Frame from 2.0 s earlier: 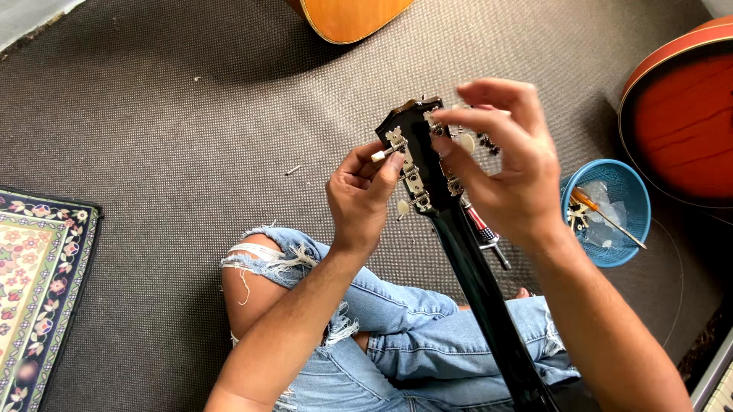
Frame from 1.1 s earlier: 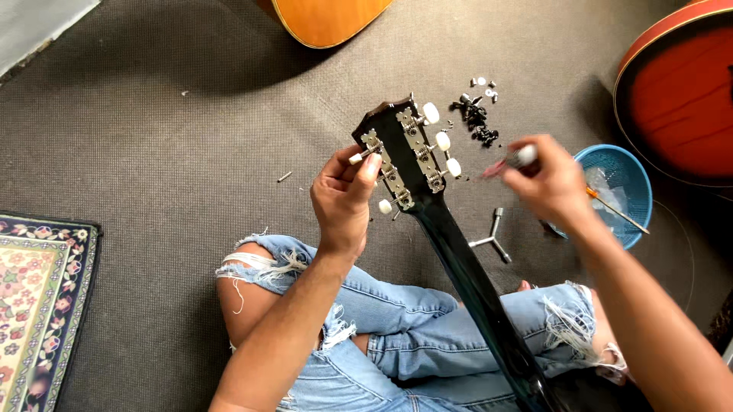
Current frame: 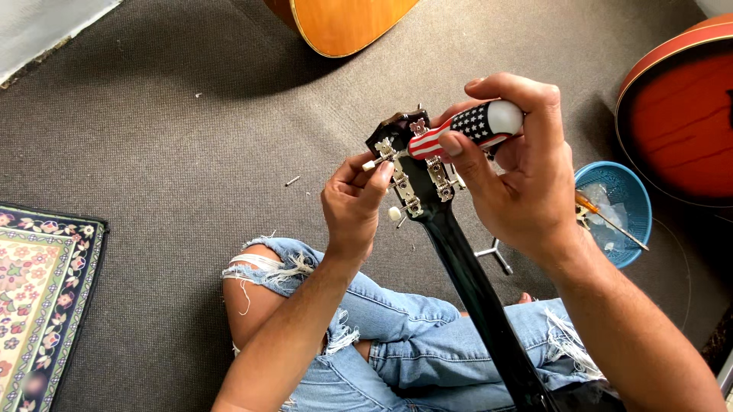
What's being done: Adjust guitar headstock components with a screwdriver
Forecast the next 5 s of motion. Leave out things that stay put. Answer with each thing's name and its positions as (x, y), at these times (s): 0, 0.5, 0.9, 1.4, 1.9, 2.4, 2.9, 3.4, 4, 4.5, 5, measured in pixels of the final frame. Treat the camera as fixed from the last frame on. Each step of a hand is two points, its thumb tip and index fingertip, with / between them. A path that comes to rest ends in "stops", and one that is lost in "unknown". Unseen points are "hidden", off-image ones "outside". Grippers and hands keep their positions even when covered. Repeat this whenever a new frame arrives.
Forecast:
stars-and-stripes screwdriver: (458, 132) (455, 133) (444, 148) (421, 178) (409, 197) (407, 192) (395, 191) (385, 189) (384, 194) (368, 197) (363, 199)
right hand: (445, 137)/(480, 94) (443, 139)/(476, 97) (431, 167)/(460, 114) (411, 199)/(416, 158) (415, 211)/(405, 178) (411, 208)/(419, 164) (404, 201)/(437, 168) (402, 189)/(426, 167) (403, 191)/(428, 160) (400, 195)/(416, 147) (394, 197)/(411, 151)

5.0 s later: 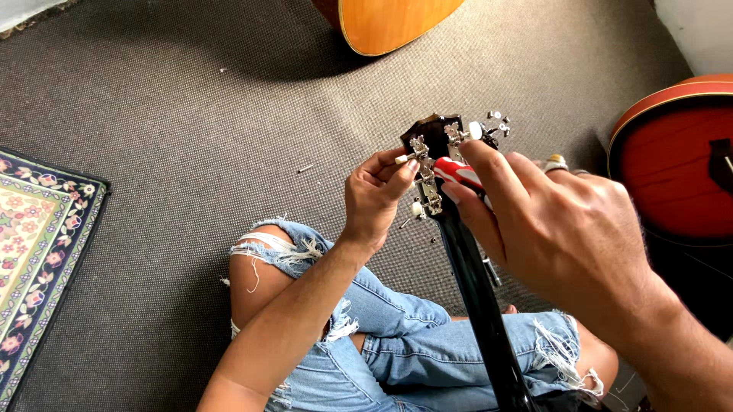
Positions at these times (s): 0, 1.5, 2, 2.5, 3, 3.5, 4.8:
left hand: (412, 169)/(408, 151) (415, 170)/(410, 152) (414, 170)/(410, 152) (414, 170)/(410, 153) (415, 171)/(409, 152) (414, 170)/(408, 152) (417, 171)/(421, 161)
right hand: (448, 188)/(469, 147) (468, 194)/(479, 152) (467, 195)/(478, 147) (473, 190)/(483, 144) (473, 190)/(480, 139) (464, 186)/(481, 132) (467, 194)/(482, 128)

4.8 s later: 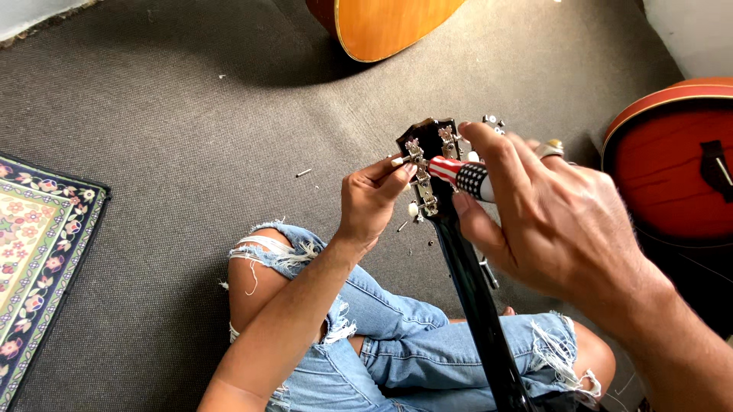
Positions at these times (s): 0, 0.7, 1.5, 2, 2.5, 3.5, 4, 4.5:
right hand: (458, 193)/(472, 128) (447, 184)/(464, 140) (450, 182)/(457, 131) (442, 188)/(449, 138) (447, 178)/(455, 134) (449, 184)/(463, 160) (444, 187)/(487, 183) (446, 186)/(464, 168)

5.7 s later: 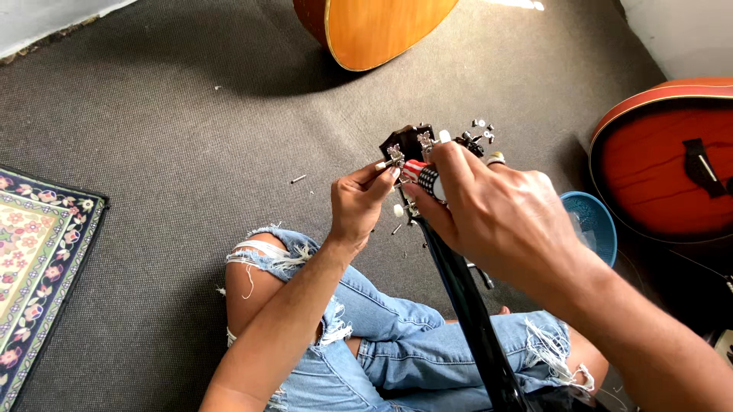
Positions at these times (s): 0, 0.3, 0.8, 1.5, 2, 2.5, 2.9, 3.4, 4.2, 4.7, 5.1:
black acoustic guitar: (466, 300) (464, 301) (464, 301) (472, 301) (479, 316) (484, 327) (513, 344) (515, 354) (516, 356) (487, 358) (469, 367)
stars-and-stripes screwdriver: (425, 176) (424, 185) (422, 185) (538, 257) (638, 356) (625, 358) (618, 355) (615, 352) (615, 346) (637, 356) (506, 258)
left hand: (394, 172)/(401, 169) (394, 174)/(399, 167) (392, 175)/(397, 166) (394, 174)/(396, 168) (391, 172)/(391, 172) (397, 179)/(389, 179) (444, 191)/(443, 170) (454, 167)/(443, 170) (419, 169)/(416, 162) (356, 202)/(349, 191) (313, 236)/(303, 227)
right hand: (406, 193)/(447, 180) (408, 185)/(433, 178) (406, 192)/(427, 180) (529, 278)/(557, 255) (618, 352)/(611, 361) (603, 351)/(594, 364) (599, 347)/(592, 360) (596, 346)/(591, 356) (596, 337)/(583, 343) (611, 358)/(626, 380) (495, 267)/(499, 259)

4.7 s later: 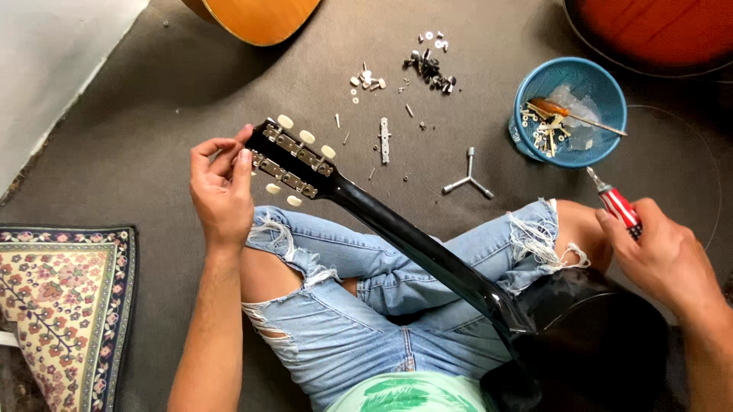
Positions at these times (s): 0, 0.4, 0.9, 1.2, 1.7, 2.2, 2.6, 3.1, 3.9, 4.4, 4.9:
black acoustic guitar: (431, 254) (427, 269) (416, 258) (414, 240) (449, 245) (443, 225) (444, 225) (445, 227) stops
stars-and-stripes screwdriver: (617, 206) (454, 159) (422, 155) (425, 163) stops
left hand: (245, 154)/(232, 146) (235, 197)/(220, 192) (229, 208)/(209, 203) (237, 187)/(223, 178) (262, 151)/(251, 136) (282, 158)/(291, 158) (281, 154)/(289, 187) (309, 180)/(319, 189) (330, 192)/(344, 210) (329, 200)/(333, 203) (330, 201)/(334, 204)
right hand: (602, 219)/(633, 238) (454, 171)/(464, 162) (419, 161)/(429, 154) (450, 275)/(444, 254) (483, 287)/(505, 272) (480, 282)/(496, 269) (483, 279)/(496, 269) (483, 280)/(501, 269) (483, 280)/(501, 268) (480, 280)/(494, 265) (481, 280)/(494, 266)

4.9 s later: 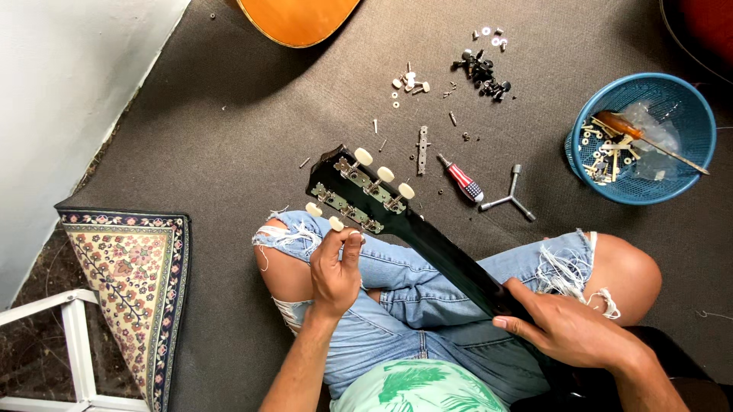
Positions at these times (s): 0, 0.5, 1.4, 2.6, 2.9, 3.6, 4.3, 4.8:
black acoustic guitar: (468, 277) (466, 273) (466, 275) (466, 277) (466, 277) (465, 276) (464, 276) (432, 258)
left hand: (354, 239)/(359, 237) (353, 234)/(363, 244) (367, 238)/(360, 236) (373, 236)/(360, 238) (373, 236)/(360, 240) (369, 236)/(359, 237) (347, 225)/(358, 230) (283, 201)/(306, 212)
right hand: (499, 325)/(516, 310) (497, 325)/(516, 309) (497, 326)/(516, 311) (497, 327)/(513, 310) (497, 327)/(512, 309) (497, 326)/(514, 308) (493, 326)/(521, 315) (462, 296)/(488, 287)

